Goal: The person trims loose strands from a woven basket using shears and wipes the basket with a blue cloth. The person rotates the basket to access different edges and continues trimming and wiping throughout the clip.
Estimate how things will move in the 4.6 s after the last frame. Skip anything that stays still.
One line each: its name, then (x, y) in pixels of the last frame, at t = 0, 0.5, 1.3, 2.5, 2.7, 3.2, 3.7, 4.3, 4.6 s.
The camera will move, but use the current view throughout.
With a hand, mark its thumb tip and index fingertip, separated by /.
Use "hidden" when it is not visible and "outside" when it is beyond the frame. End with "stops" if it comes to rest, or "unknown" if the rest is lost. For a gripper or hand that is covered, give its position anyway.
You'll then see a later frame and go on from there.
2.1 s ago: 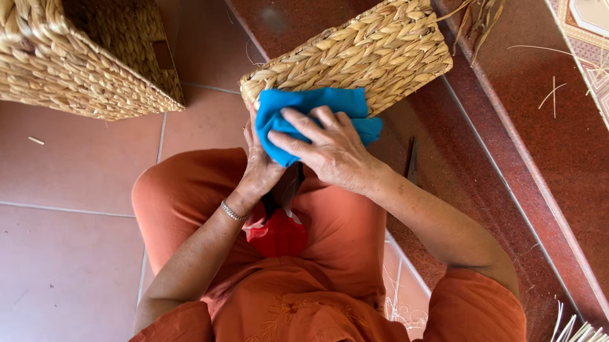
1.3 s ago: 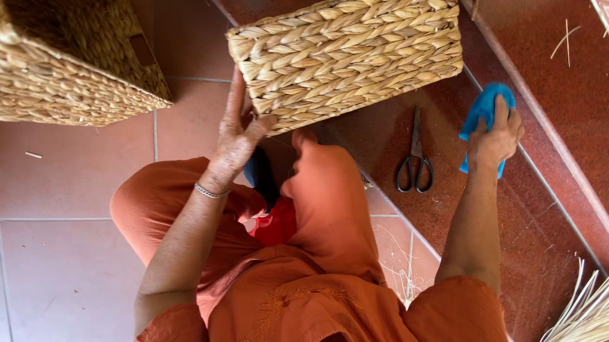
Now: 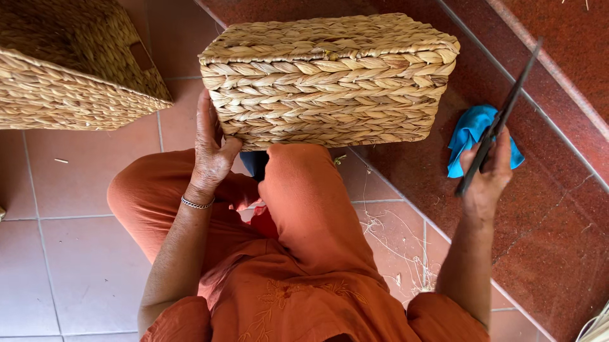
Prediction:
black-handled metal shears: (497, 125) (421, 123) (410, 120) (408, 120) (400, 120) (406, 123) (395, 106) stops
right hand: (459, 146)/(494, 121) (420, 166)/(449, 122) (418, 167)/(439, 116) (414, 159)/(433, 112) (403, 158)/(427, 112) (417, 162)/(430, 123) (407, 145)/(430, 95) (403, 147)/(427, 97) (403, 142)/(424, 96)

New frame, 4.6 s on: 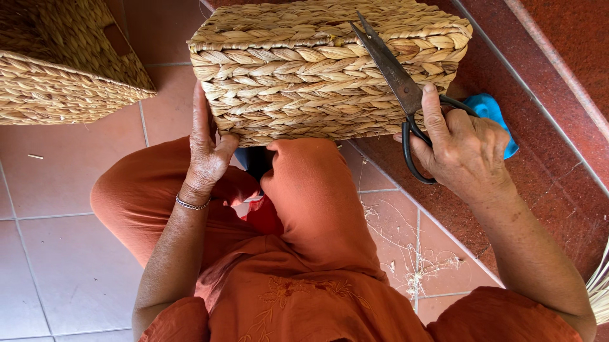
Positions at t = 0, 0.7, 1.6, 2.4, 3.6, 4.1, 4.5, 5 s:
woven rectangular basket: (327, 71) (328, 71) (332, 68) (329, 95) (331, 88) (319, 70) (321, 79) (322, 90)
black-handled metal shears: (411, 99) (421, 88) (424, 79) (467, 96) (472, 69) (462, 63) (425, 88) (416, 127)
left hand: (231, 136)/(200, 78) (230, 139)/(200, 78) (229, 138)/(200, 78) (240, 135)/(217, 94) (235, 132)/(209, 74) (227, 132)/(207, 85) (247, 135)/(240, 120) (241, 128)/(238, 116)
right hand: (405, 132)/(429, 84) (405, 126)/(440, 82) (405, 113)/(431, 70) (451, 109)/(468, 87) (470, 80)/(473, 65) (464, 80)/(451, 55) (421, 97)/(421, 84) (407, 149)/(427, 122)

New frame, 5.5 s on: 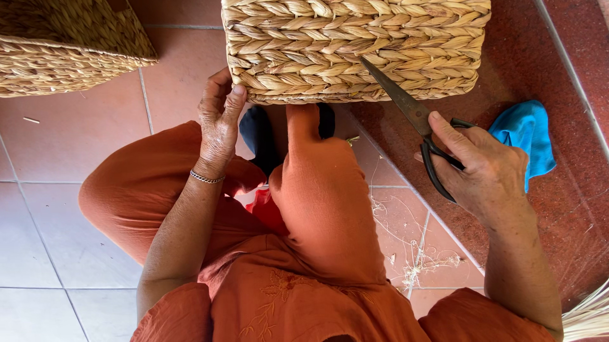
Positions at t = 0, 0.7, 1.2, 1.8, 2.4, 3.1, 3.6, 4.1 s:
woven rectangular basket: (355, 45) (357, 48) (361, 45) (369, 30) (369, 27) (371, 32) (363, 28) (366, 28)
black-handled metal shears: (424, 123) (420, 113) (412, 106) (374, 114) (366, 98) (341, 86) (389, 78) (361, 106)
left hand: (241, 86)/(238, 68) (242, 89)/(240, 69) (245, 88)/(241, 66) (241, 78)/(241, 57) (262, 62)/(255, 52) (259, 63)/(253, 60) (191, 64)/(182, 48) (257, 73)/(239, 40)
right hand: (424, 154)/(433, 118) (428, 146)/(429, 110) (425, 140)/(428, 104) (394, 144)/(378, 100) (386, 119)/(372, 80) (357, 102)/(339, 70) (384, 114)/(397, 62) (378, 134)/(366, 92)

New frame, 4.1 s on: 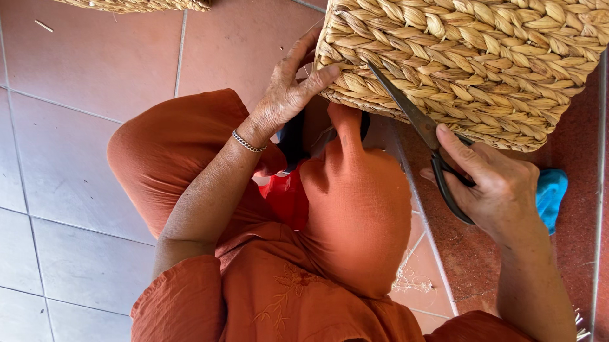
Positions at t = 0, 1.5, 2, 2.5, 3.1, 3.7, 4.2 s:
woven rectangular basket: (459, 62) (471, 52) (471, 47) (476, 46) (449, 57) (422, 66) (439, 48)
black-handled metal shears: (430, 137) (432, 142) (414, 89) (407, 93) (509, 138) (563, 135) (593, 106)
left hand: (335, 69)/(320, 25) (335, 49)/(331, 32) (339, 48)/(335, 11) (340, 51)/(337, 11) (330, 13)/outside (325, 14)/outside (340, 0)/outside
right hand: (433, 168)/(444, 127) (427, 169)/(440, 121) (415, 129)/(423, 82) (405, 136)/(415, 77) (477, 165)/(526, 135) (545, 139)/(569, 123) (573, 113)/(596, 91)

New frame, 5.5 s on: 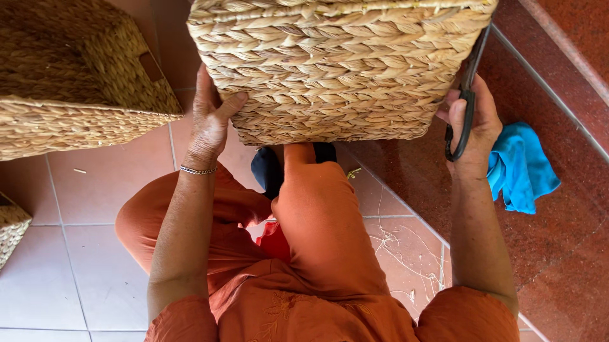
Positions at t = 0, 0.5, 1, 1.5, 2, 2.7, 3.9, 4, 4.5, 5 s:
woven rectangular basket: (338, 66) (343, 68) (342, 87) (359, 77) (362, 85) (360, 81) (394, 41) (396, 39) (369, 39) (359, 23)
black-handled metal shears: (466, 90) (466, 104) (457, 156) (464, 145) (520, 136) (425, 168) (532, 88) (529, 88) (506, 77) (426, 74)
left hand: (245, 97)/(216, 51) (244, 125)/(219, 69) (212, 128)/(215, 95) (237, 131)/(231, 75) (251, 134)/(233, 91) (254, 127)/(231, 96) (282, 121)/(280, 89) (283, 120)/(284, 95) (277, 105)/(273, 104) (266, 92)/(264, 94)
right hand: (458, 101)/(471, 74) (458, 112)/(469, 86) (453, 139)/(454, 119) (462, 124)/(466, 107) (496, 157)/(520, 134) (414, 189)/(440, 162) (508, 105)/(512, 95) (504, 106)/(513, 91) (482, 102)/(511, 68) (434, 130)/(447, 54)

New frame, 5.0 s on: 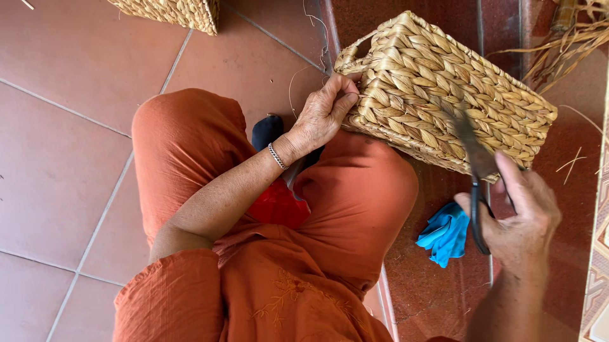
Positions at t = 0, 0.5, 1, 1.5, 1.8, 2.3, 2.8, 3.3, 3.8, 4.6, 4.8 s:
woven rectangular basket: (443, 97) (435, 85) (438, 83) (434, 96) (434, 96) (427, 114) (425, 119) (410, 84) (410, 93) (444, 162) (448, 167)
black-handled metal shears: (480, 160) (428, 130) (411, 116) (551, 97) (580, 145) (537, 176) (524, 176) (491, 142) (504, 143) (535, 235) (528, 238)
left hand: (354, 95)/(352, 95) (363, 90)/(362, 89) (366, 90)/(368, 78) (335, 78)/(334, 69) (326, 76)/(329, 74) (316, 77)/(320, 80) (323, 76)/(340, 80) (291, 25)/(299, 25) (302, 43)/(285, 33) (395, 128)/(378, 82) (403, 126)/(396, 82)
right hand: (462, 194)/(500, 158) (447, 166)/(452, 116) (449, 129)/(427, 94) (524, 142)/(565, 104) (550, 170)/(584, 159) (517, 180)/(534, 175) (502, 180)/(528, 171) (471, 145)/(495, 137) (477, 146)/(511, 146) (496, 243)/(537, 231) (488, 243)/(527, 236)

